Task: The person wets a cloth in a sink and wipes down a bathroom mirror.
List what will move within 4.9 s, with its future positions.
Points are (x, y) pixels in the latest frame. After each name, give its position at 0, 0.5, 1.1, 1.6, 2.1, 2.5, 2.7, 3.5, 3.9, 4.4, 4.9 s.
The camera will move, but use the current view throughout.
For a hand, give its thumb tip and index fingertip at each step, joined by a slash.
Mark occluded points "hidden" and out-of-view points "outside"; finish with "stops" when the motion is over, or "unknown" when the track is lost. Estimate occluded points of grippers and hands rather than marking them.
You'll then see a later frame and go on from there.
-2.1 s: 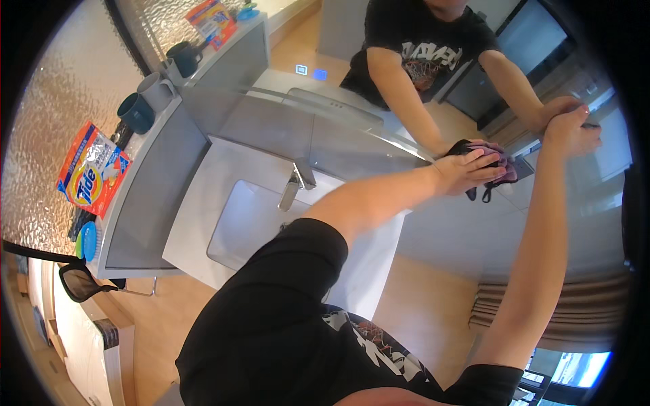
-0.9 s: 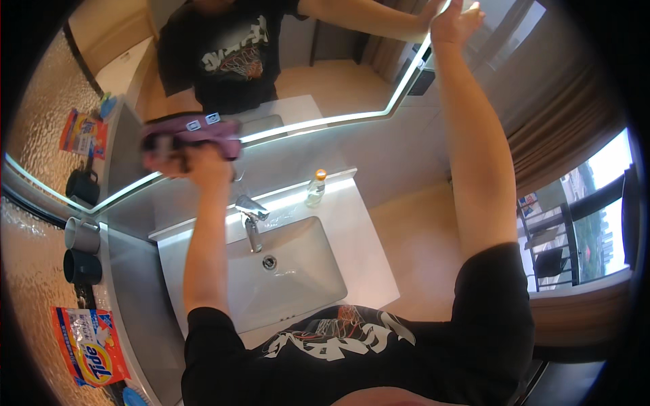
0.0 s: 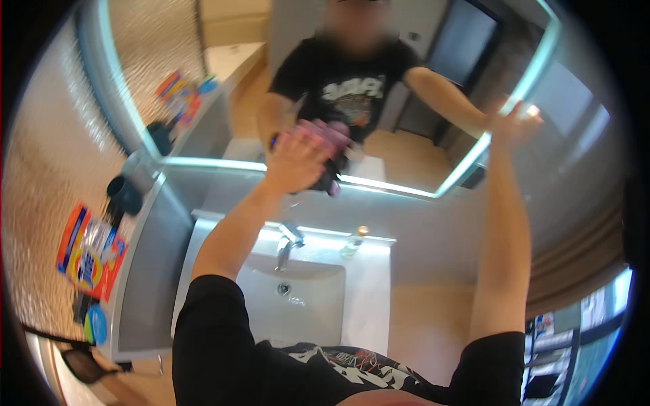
purple and dark gray cleaning cloth: (315, 154) (232, 150) (376, 172) (399, 172) (262, 155) (244, 148) (307, 168) (215, 131) (291, 138) (408, 170) (330, 157)
left hand: (319, 165)/(330, 148) (244, 146)/(210, 137) (386, 190)/(386, 167) (404, 189)/(413, 169) (267, 167)/(261, 142) (257, 152)/(235, 134) (328, 175)/(316, 153) (227, 122)/(191, 110) (314, 149)/(294, 125) (411, 184)/(429, 171) (338, 176)/(356, 155)
right hand: (517, 103)/(536, 112) (562, 133)/(562, 134) (539, 105)/(546, 110) (514, 92)/(538, 104) (502, 89)/(507, 83) (527, 86)/(539, 101) (545, 99)/(554, 113) (531, 281)/(539, 271) (514, 360)/(512, 357) (484, 302)/(492, 295) (479, 135)/(505, 138)

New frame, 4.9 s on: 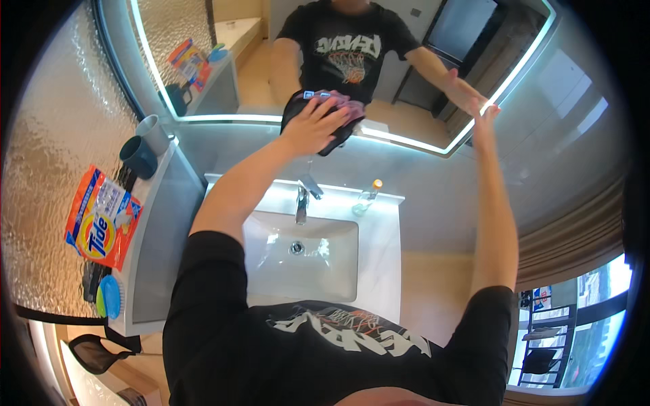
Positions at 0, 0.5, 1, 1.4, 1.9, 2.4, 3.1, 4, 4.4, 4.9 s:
purple and dark gray cleaning cloth: (325, 119) (261, 98) (258, 98) (399, 139) (243, 105) (344, 119) (343, 203) (206, 18) (213, 88) hidden
left hand: (333, 137)/(350, 116) (266, 101)/(263, 77) (280, 97)/(259, 79) (398, 149)/(416, 137) (258, 105)/(238, 83) (351, 128)/(361, 117) (345, 226)/(349, 201) (278, 272)/(273, 266) (292, 277)/(287, 266) (297, 276)/(296, 266)
right hand: (469, 100)/(494, 106) (493, 245)/(507, 241) (486, 316)/(491, 319) (463, 317)/(465, 319) (457, 292)/(459, 292) (418, 249)/(430, 237) (351, 199)/(336, 197) (221, 37)/(218, 35) (217, 97)/(208, 95) unknown

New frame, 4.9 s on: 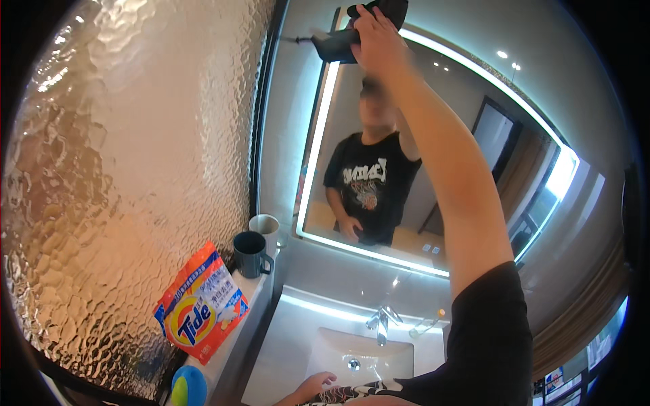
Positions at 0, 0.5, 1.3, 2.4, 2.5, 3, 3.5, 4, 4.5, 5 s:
purple and dark gray cleaning cloth: (357, 30) (425, 37) (345, 18) (543, 137) (547, 156) (480, 126) (491, 199) (529, 133) (437, 280) (467, 236)
left hand: (336, 388)/(333, 380) (328, 387)/(327, 377) (312, 391)/(306, 383) (361, 398)/(352, 393) (360, 398)/(351, 393) (352, 382)/(343, 377) (346, 397)/(337, 392) (352, 395)/(343, 392) stops
right hand: (355, 46)/(354, 33) (423, 48)/(428, 43) (355, 20)/(354, 6) (537, 145)/(541, 137) (546, 157)/(550, 152) (489, 125)/(489, 121) (493, 209)/(493, 203) (532, 137)/(534, 129) (440, 289)/(439, 288) (513, 150)/(515, 143)

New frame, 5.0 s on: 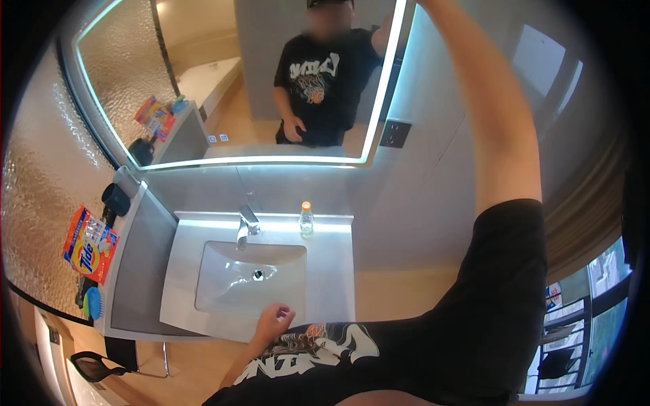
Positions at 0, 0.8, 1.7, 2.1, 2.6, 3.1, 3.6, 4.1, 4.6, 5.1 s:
purple and dark gray cleaning cloth: (368, 89) outside outside (313, 49) (328, 46) (335, 51) (329, 138) outside (325, 153) outside
left hand: (292, 313)/(287, 309) (291, 327)/(284, 326) outside (308, 92)/(305, 57) (308, 79)/(311, 51) (323, 80)/(331, 59) (307, 156)/(315, 137) outside (309, 176)/(315, 157) outside
right hand: outside outside outside (306, 64)/(300, 49) (327, 68)/(323, 49) (341, 70)/(341, 46) (322, 154)/(324, 133) unknown

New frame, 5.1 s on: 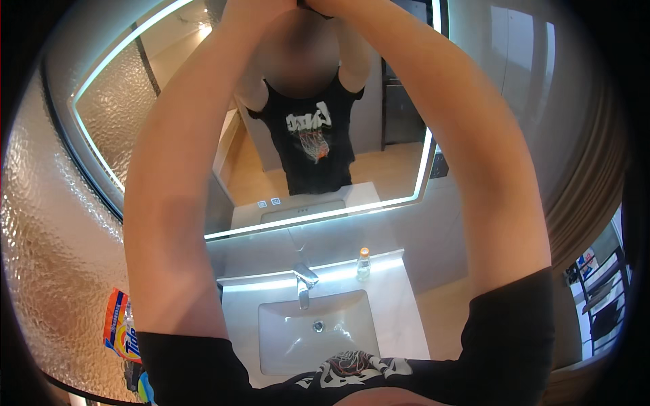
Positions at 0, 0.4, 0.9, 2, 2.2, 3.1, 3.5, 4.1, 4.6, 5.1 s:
purple and dark gray cleaning cloth: (307, 5) (325, 200) (275, 7) (279, 119) (280, 138) hidden hidden hidden (268, 231) (278, 228)
left hand: outside (314, 226)/(315, 206) (265, 36)/(271, 0) (236, 14)/outside (261, 163)/(260, 134) unknown
right hand: outside (329, 215)/(321, 196) (288, 14)/outside outside (294, 150)/(277, 125) unknown

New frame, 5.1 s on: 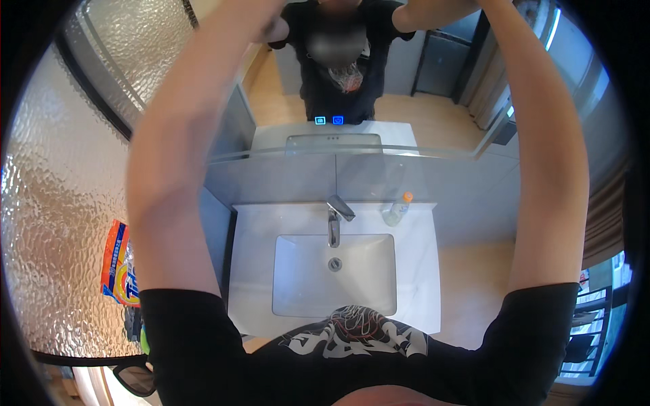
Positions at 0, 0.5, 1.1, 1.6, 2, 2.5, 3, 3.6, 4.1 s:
purple and dark gray cleaning cloth: (312, 148) (324, 147) (318, 54) (296, 66) outside (276, 95) (253, 47) hidden (260, 151)
left hand: outside (319, 154)/(322, 143) (308, 62)/(310, 47) (288, 70)/(284, 56) outside (271, 113)/(269, 109) (253, 58)/(246, 45) unknown

